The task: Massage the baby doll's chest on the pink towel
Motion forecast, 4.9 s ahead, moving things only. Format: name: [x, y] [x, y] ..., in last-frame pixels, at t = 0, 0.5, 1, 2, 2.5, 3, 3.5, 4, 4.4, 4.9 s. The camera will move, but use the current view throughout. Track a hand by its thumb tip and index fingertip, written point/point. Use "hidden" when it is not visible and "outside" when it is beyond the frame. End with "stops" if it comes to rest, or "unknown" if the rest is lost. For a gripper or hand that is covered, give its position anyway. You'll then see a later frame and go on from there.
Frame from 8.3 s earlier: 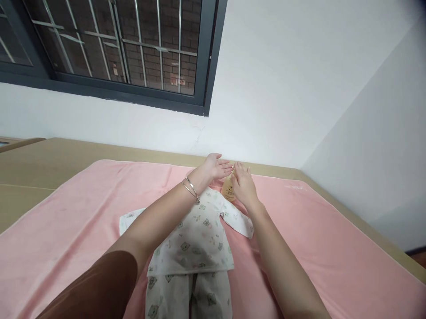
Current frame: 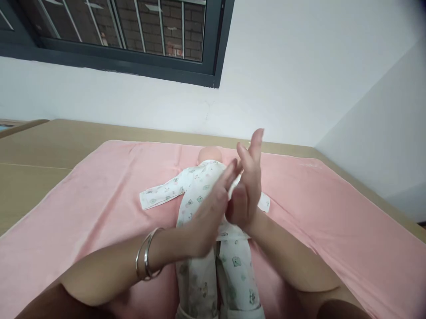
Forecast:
baby doll in white patterned pajamas: [200, 202] [212, 219] stops
left hand: [221, 186]/[238, 168] [201, 175]/[206, 166] [200, 175]/[206, 167] [200, 175]/[206, 168] [207, 172]/[205, 166] [208, 179]/[207, 170] [208, 178]/[207, 173] [207, 174]/[206, 172] [210, 179]/[211, 180] [211, 183]/[210, 175]
right hand: [223, 171]/[233, 133] [209, 177]/[214, 165] [211, 178]/[217, 166] [210, 177]/[212, 166] [211, 181]/[221, 170] [213, 179]/[219, 169] [215, 175]/[219, 169] [213, 176]/[220, 166] [216, 179]/[217, 173] [216, 180]/[218, 170]

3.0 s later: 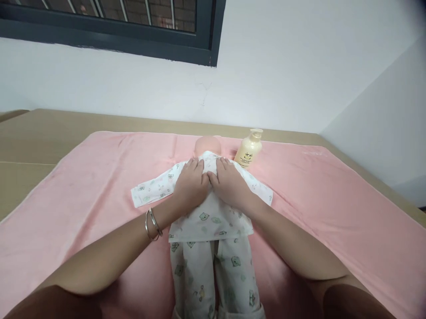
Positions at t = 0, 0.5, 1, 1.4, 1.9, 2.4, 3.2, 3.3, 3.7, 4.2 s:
left hand: [204, 173]/[203, 163] [204, 172]/[203, 166] [203, 167]/[202, 164] [206, 173]/[207, 173] [207, 178]/[207, 169] [205, 178]/[209, 170] [204, 174]/[205, 162] [202, 171]/[202, 162] [207, 178]/[206, 164] [207, 178]/[208, 165]
right hand: [210, 172]/[216, 161] [211, 169]/[217, 162] [210, 170]/[217, 158] [212, 173]/[214, 165] [212, 173]/[215, 162] [212, 169]/[215, 159] [212, 167]/[214, 164] [210, 174]/[213, 166] [214, 167]/[215, 164] [214, 165]/[215, 163]

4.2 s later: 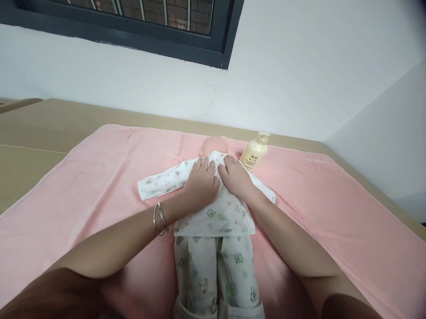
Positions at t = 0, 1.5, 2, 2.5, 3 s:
left hand: [213, 176]/[214, 163] [213, 175]/[215, 166] [214, 175]/[214, 164] [206, 168]/[210, 158] [204, 169]/[208, 158]
right hand: [221, 164]/[221, 162] [218, 170]/[224, 159] [218, 167]/[224, 156] [221, 164]/[223, 151] [216, 168]/[215, 150]

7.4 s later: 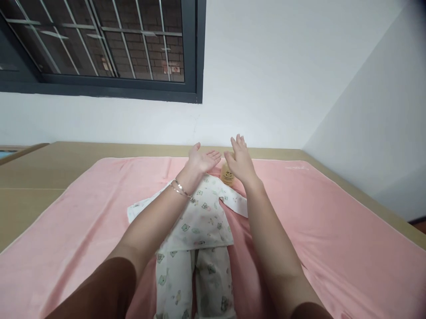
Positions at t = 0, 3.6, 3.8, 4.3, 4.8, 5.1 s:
left hand: [203, 144]/[218, 150] [188, 176]/[218, 169] [175, 165]/[213, 162] [170, 160]/[196, 156] [184, 170]/[208, 174] [181, 175]/[185, 168]
right hand: [226, 152]/[231, 139] [173, 203]/[171, 157] [171, 198]/[176, 152] [148, 229]/[159, 171] [181, 187]/[181, 152] [191, 189]/[182, 174]

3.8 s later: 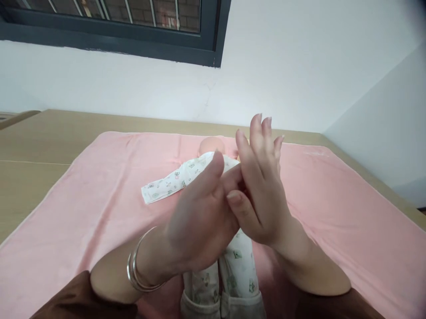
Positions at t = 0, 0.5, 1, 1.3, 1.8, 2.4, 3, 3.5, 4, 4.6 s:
baby doll in white patterned pajamas: [214, 215] [214, 215] [214, 215] [214, 215] [213, 207] stops
left hand: [222, 145]/[271, 143] [205, 137]/[233, 134] [236, 153]/[269, 159] [203, 155]/[206, 147] [201, 166]/[205, 156] [202, 163]/[207, 157] [201, 160]/[208, 157] [209, 169]/[209, 159] stops
right hand: [228, 193]/[239, 124] [190, 226]/[206, 153] [222, 173]/[233, 125] [216, 172]/[206, 154] [210, 172]/[205, 161] [212, 167]/[215, 154] [214, 166]/[217, 154] [216, 164]/[218, 153] stops

